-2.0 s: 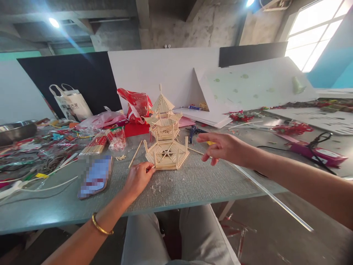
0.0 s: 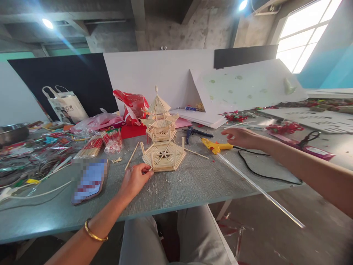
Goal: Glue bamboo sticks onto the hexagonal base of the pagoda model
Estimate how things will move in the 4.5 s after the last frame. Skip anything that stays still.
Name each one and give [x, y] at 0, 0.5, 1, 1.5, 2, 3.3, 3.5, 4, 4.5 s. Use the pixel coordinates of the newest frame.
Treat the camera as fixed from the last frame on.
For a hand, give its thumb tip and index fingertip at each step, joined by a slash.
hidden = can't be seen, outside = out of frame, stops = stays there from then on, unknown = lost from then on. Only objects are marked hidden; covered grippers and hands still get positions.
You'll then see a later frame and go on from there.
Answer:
yellow hot glue gun: [215, 146] [217, 134] [218, 119] [169, 150] [149, 158] [143, 157] stops

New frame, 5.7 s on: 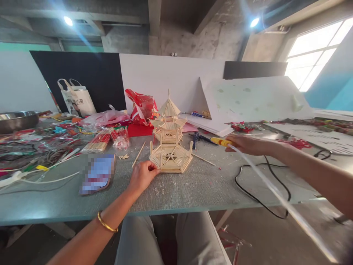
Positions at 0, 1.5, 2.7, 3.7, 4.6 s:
yellow hot glue gun: [222, 142] [217, 153] [221, 153] stops
left hand: [159, 170]/[156, 172] [160, 171]/[157, 171] [156, 154]/[153, 153] [165, 174]/[163, 176] [161, 173]/[161, 176]
right hand: [226, 150]/[229, 149] [228, 153]/[217, 144] [199, 171]/[195, 169] [201, 174]/[197, 171] [205, 177]/[201, 174]

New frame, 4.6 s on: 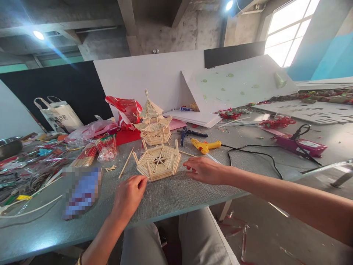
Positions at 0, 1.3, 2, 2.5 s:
right hand: [189, 175]/[186, 173] [200, 172]/[196, 169] stops

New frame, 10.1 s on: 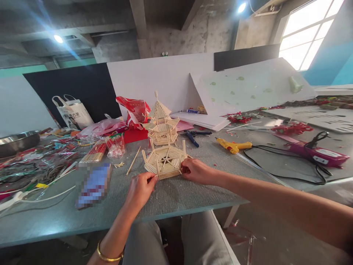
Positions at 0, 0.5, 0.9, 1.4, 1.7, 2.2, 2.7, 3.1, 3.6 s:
right hand: [186, 174]/[185, 176] [186, 174]/[185, 176] [186, 174]/[185, 176] [181, 179]/[185, 176] [188, 171]/[186, 166] [196, 171]/[193, 169] [169, 186]/[164, 183] [165, 184]/[163, 182] [165, 183]/[163, 182]

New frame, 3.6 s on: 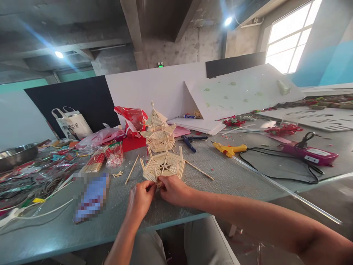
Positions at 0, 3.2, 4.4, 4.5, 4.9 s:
left hand: [155, 185]/[157, 188] [153, 190]/[151, 186] [150, 195]/[151, 192] [149, 195]/[150, 191] [141, 193]/[141, 190]
right hand: [163, 190]/[161, 189] [210, 231]/[194, 223] [192, 180]/[185, 179] [191, 181]/[182, 180] [184, 190]/[174, 186]

